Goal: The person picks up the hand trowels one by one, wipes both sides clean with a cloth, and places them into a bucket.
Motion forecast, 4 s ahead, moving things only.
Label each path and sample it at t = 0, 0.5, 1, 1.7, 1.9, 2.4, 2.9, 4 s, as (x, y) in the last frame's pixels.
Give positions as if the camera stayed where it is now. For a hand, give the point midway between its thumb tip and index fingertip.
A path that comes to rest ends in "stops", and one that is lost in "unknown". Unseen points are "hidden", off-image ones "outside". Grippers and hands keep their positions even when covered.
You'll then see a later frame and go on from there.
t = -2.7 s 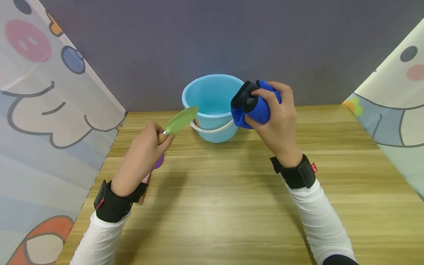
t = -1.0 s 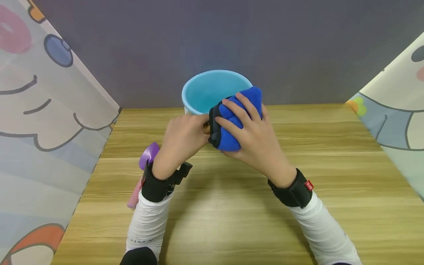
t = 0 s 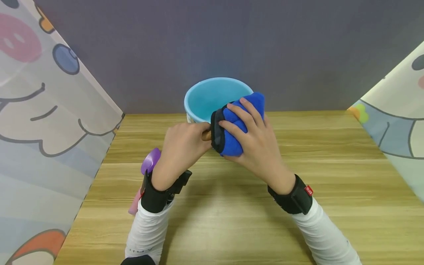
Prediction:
green trowel with wooden handle: (208, 135) (211, 137) (214, 133) (221, 131) stops
blue cloth with black trim: (237, 125) (240, 126) (243, 126) (248, 127) (249, 127) (258, 122) (264, 117) (272, 114)
right hand: (219, 139) (223, 139) (228, 137) (243, 129) (244, 126) (255, 120) (261, 114) (269, 111)

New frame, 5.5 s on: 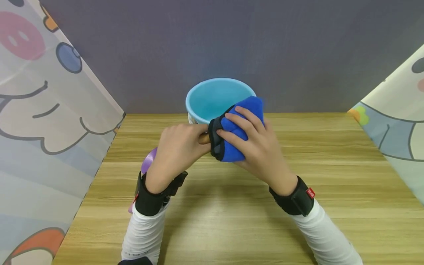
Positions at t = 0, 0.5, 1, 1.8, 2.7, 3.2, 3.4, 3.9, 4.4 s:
green trowel with wooden handle: (205, 138) (207, 139) (207, 139) (208, 138) (214, 132) (216, 131) stops
blue cloth with black trim: (235, 130) (235, 131) (235, 131) (238, 130) (241, 128) (245, 127) (246, 126) (251, 125) (255, 123)
left hand: (207, 142) (207, 142) (208, 142) (208, 143) (202, 139) stops
right hand: (219, 147) (219, 146) (220, 147) (222, 145) (228, 138) (233, 132) (234, 131) (242, 128) (248, 126)

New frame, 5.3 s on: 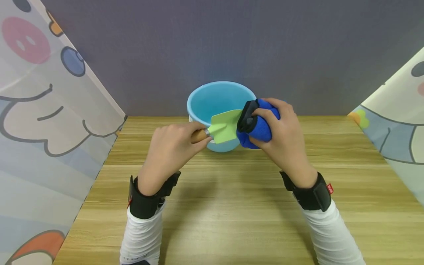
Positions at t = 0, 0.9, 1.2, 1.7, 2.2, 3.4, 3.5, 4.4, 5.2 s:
green trowel with wooden handle: (215, 130) (211, 129) (212, 131) (220, 137) (207, 139) (210, 134) stops
blue cloth with black trim: (258, 123) (280, 113) (283, 112) (274, 119) (238, 136) (238, 133) stops
left hand: (204, 139) (202, 135) (203, 137) (210, 144) (211, 144) (208, 140) stops
right hand: (254, 125) (279, 110) (283, 108) (272, 115) (226, 148) stops

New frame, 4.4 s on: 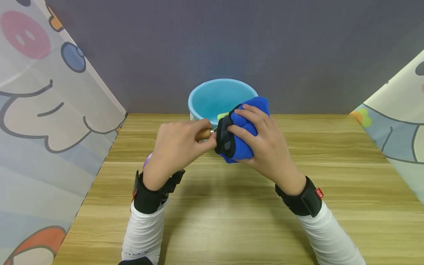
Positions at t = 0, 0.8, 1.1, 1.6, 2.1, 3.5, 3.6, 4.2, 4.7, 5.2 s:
blue cloth with black trim: (242, 130) (241, 130) (242, 130) (243, 129) (245, 128) (253, 125) (253, 125) (255, 124) (256, 123) (261, 122)
right hand: (228, 143) (228, 144) (229, 143) (230, 141) (232, 138) (243, 131) (243, 131) unknown

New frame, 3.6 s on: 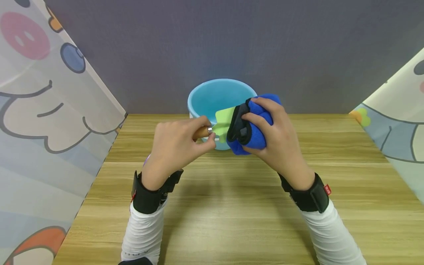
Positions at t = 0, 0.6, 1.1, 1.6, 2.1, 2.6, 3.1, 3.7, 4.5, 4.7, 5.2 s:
green trowel with wooden handle: (219, 128) (218, 129) (217, 128) (218, 128) (218, 128) (218, 129) (217, 127) (215, 132) (211, 139) stops
blue cloth with black trim: (252, 124) (254, 124) (255, 123) (260, 122) (264, 120) (263, 122) (266, 120) (245, 132) (240, 135) stops
left hand: (206, 135) (204, 135) (203, 135) (203, 135) (203, 135) (202, 135) (201, 135) (211, 137) (210, 144) stops

